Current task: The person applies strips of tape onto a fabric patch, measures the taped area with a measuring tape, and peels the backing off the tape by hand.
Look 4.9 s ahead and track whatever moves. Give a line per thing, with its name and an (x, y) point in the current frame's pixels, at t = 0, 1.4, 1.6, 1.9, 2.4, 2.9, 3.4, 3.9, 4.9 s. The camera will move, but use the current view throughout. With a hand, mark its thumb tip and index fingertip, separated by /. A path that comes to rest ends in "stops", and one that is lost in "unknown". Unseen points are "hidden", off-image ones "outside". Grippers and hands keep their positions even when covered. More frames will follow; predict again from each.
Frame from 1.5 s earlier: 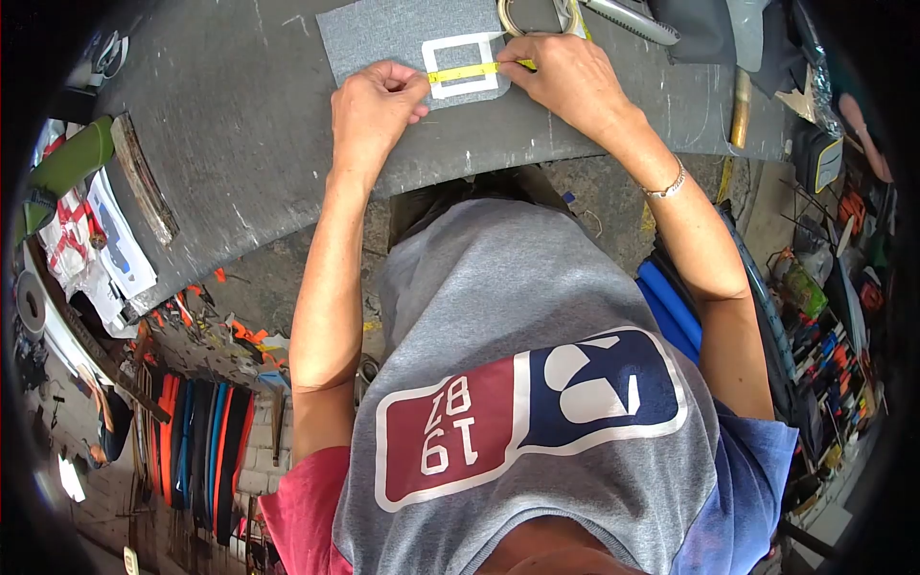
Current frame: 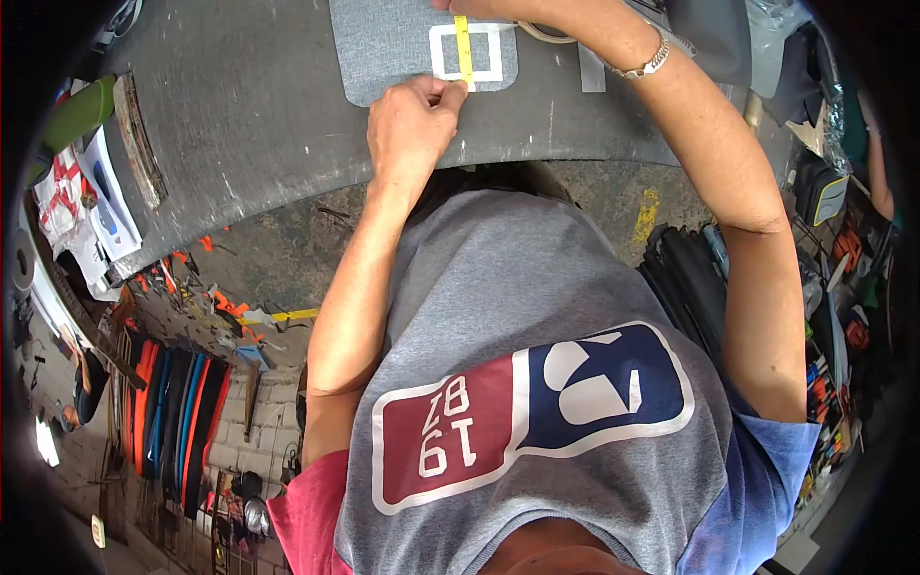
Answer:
yellow measuring tape: (464, 49) hidden outside stops
roll of double-sided tape: (548, 26) (548, 26) outside outside (547, 9) outside outside (527, 9) (544, 27)

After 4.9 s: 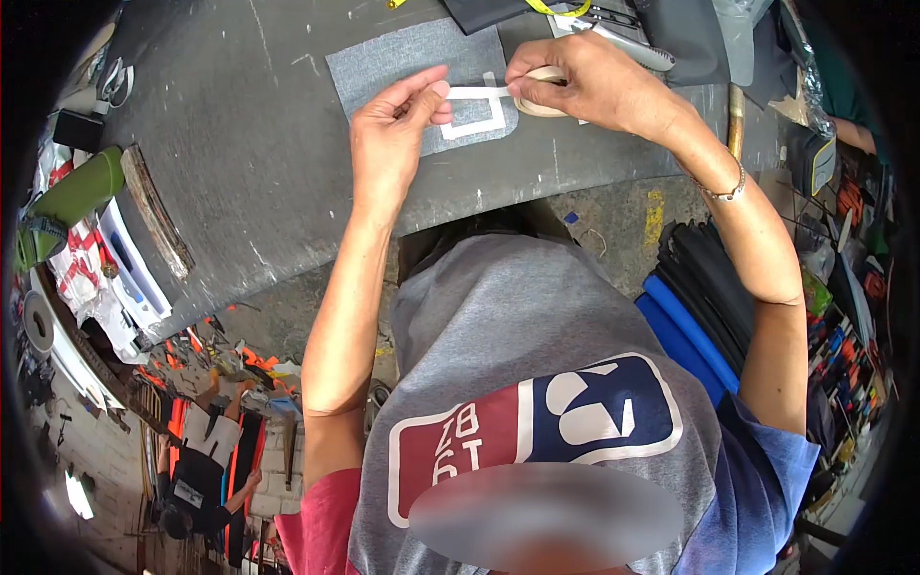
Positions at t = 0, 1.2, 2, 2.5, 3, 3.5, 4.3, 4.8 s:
roll of double-sided tape: (543, 92) (532, 54) hidden hidden hidden hidden hidden hidden
left hand: (443, 85)/(441, 72) (423, 83)/(420, 61) (425, 73)/(410, 57) stops
right hand: (517, 91)/(516, 78) (531, 77)/(536, 73) stops

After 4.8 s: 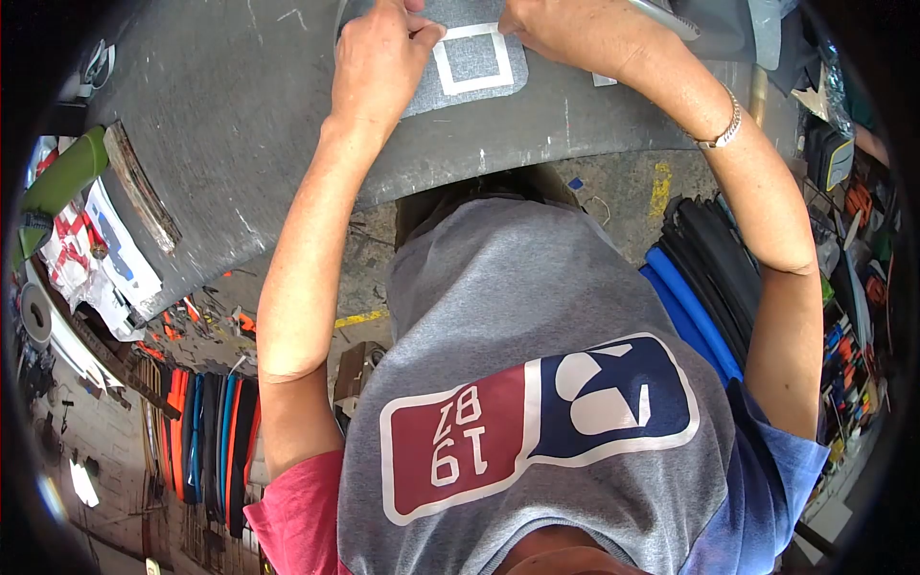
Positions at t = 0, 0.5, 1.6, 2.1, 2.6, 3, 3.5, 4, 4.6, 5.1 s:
yellow measuring tape: hidden hidden outside outside outside outside outside outside (492, 39) (495, 55)
roll of double-sided tape: hidden hidden (552, 2) (557, 0) (556, 1) (553, 3) outside outside stops
silver utility knife: (660, 16) (660, 16) hidden (693, 76) (534, 85) (533, 84) (638, 61) (690, 115) stops
left hand: (428, 29)/(408, 9) (444, 30)/outside (526, 25)/(526, 15) (526, 19)/(531, 13) (526, 21)/(534, 13) (521, 27)/(527, 21) outside (371, 2)/outside (458, 54)/(455, 36) (441, 56)/(427, 56)
right hand: (539, 28)/(548, 29) (532, 28)/(541, 28) (632, 21)/outside (673, 72)/(680, 45) (505, 76)/(526, 63) (506, 72)/(527, 62) (618, 69)/(633, 50) outside (489, 33)/(492, 27) (522, 41)/(528, 35)

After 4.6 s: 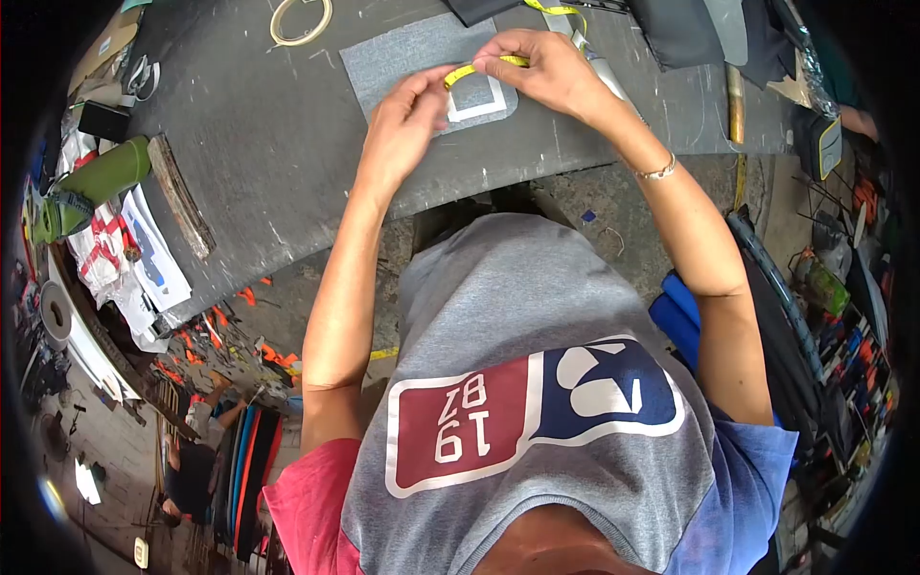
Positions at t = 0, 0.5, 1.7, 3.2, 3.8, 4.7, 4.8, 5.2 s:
yellow measuring tape: (471, 68) (479, 81) (478, 80) (484, 116) (467, 133) stops
left hand: (455, 85)/(453, 71) (443, 88)/(433, 90) (443, 84)/(432, 90) (437, 112)/(424, 109) (457, 100)/(453, 86) stops
right hand: (478, 67)/(483, 62) (510, 72)/(515, 67) (521, 62)/(521, 63) (526, 118)/(528, 109) (486, 186)/(476, 159) (470, 184)/(463, 157) stops

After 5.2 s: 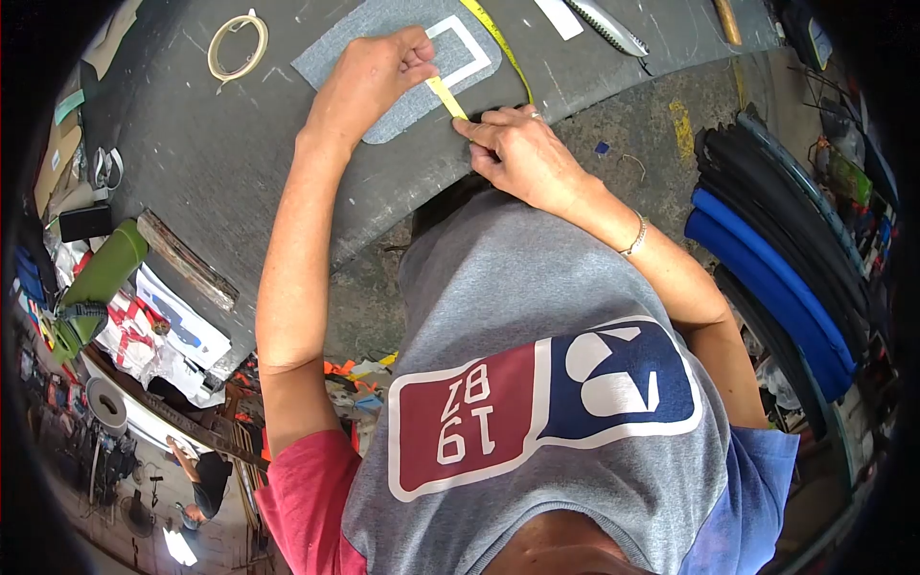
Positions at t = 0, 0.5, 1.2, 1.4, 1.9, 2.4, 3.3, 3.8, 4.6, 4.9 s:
yellow measuring tape: (448, 99) (474, 82) (471, 79) (471, 79) (472, 78) (514, 15) outside stops
left hand: (436, 70)/(422, 54) (467, 51)/(453, 38) (467, 47)/(450, 36) (468, 47)/(452, 36) (432, 38)/(424, 28) (382, 73)/(369, 62) (432, 81)/(371, 42) (398, 67)/(404, 45) (394, 86)/(395, 70) (392, 85)/(386, 54)
right hand: (480, 151)/(462, 124) (516, 134)/(502, 106) (515, 135)/(503, 103) (515, 134)/(502, 104) (520, 126)/(504, 97) outside (411, 21)/(407, 25) (439, 34)/(431, 22) (438, 42)/(424, 28) (446, 67)/(428, 50)

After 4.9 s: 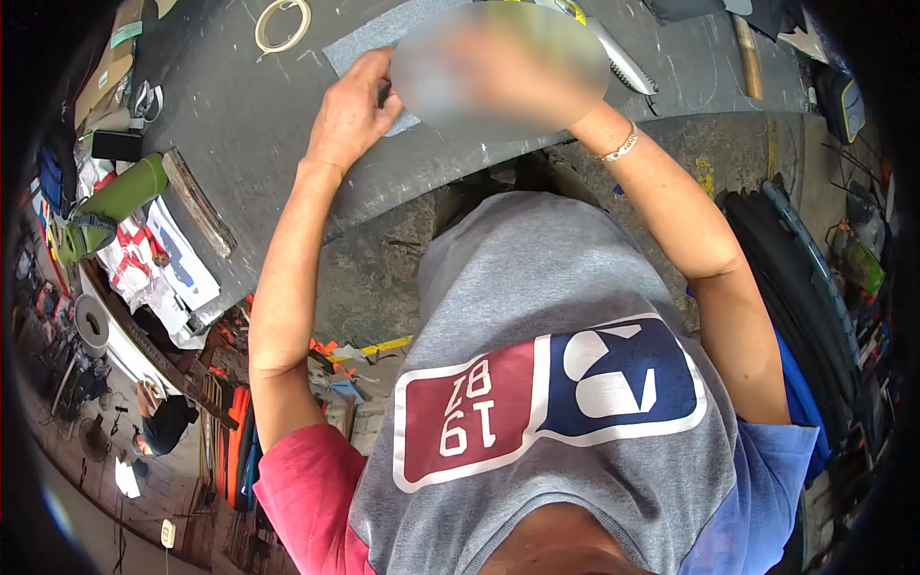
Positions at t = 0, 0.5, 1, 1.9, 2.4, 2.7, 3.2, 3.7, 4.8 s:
left hand: (404, 85)/(404, 57) (418, 79)/(415, 63) (412, 100)/(405, 92) (418, 112)/(409, 102) (422, 110)/(415, 99) (420, 105)/(420, 96) (417, 82)/(419, 71) (415, 71)/(419, 45) (415, 59)/(407, 28)
right hand: (456, 77)/(443, 59) (458, 79)/(450, 64) (457, 81)/(448, 68) (448, 100)/(462, 107) (457, 129)/(457, 120) (447, 115)/(453, 110) (449, 103)/(454, 99) (450, 94)/(469, 87) (456, 88)/(482, 77)

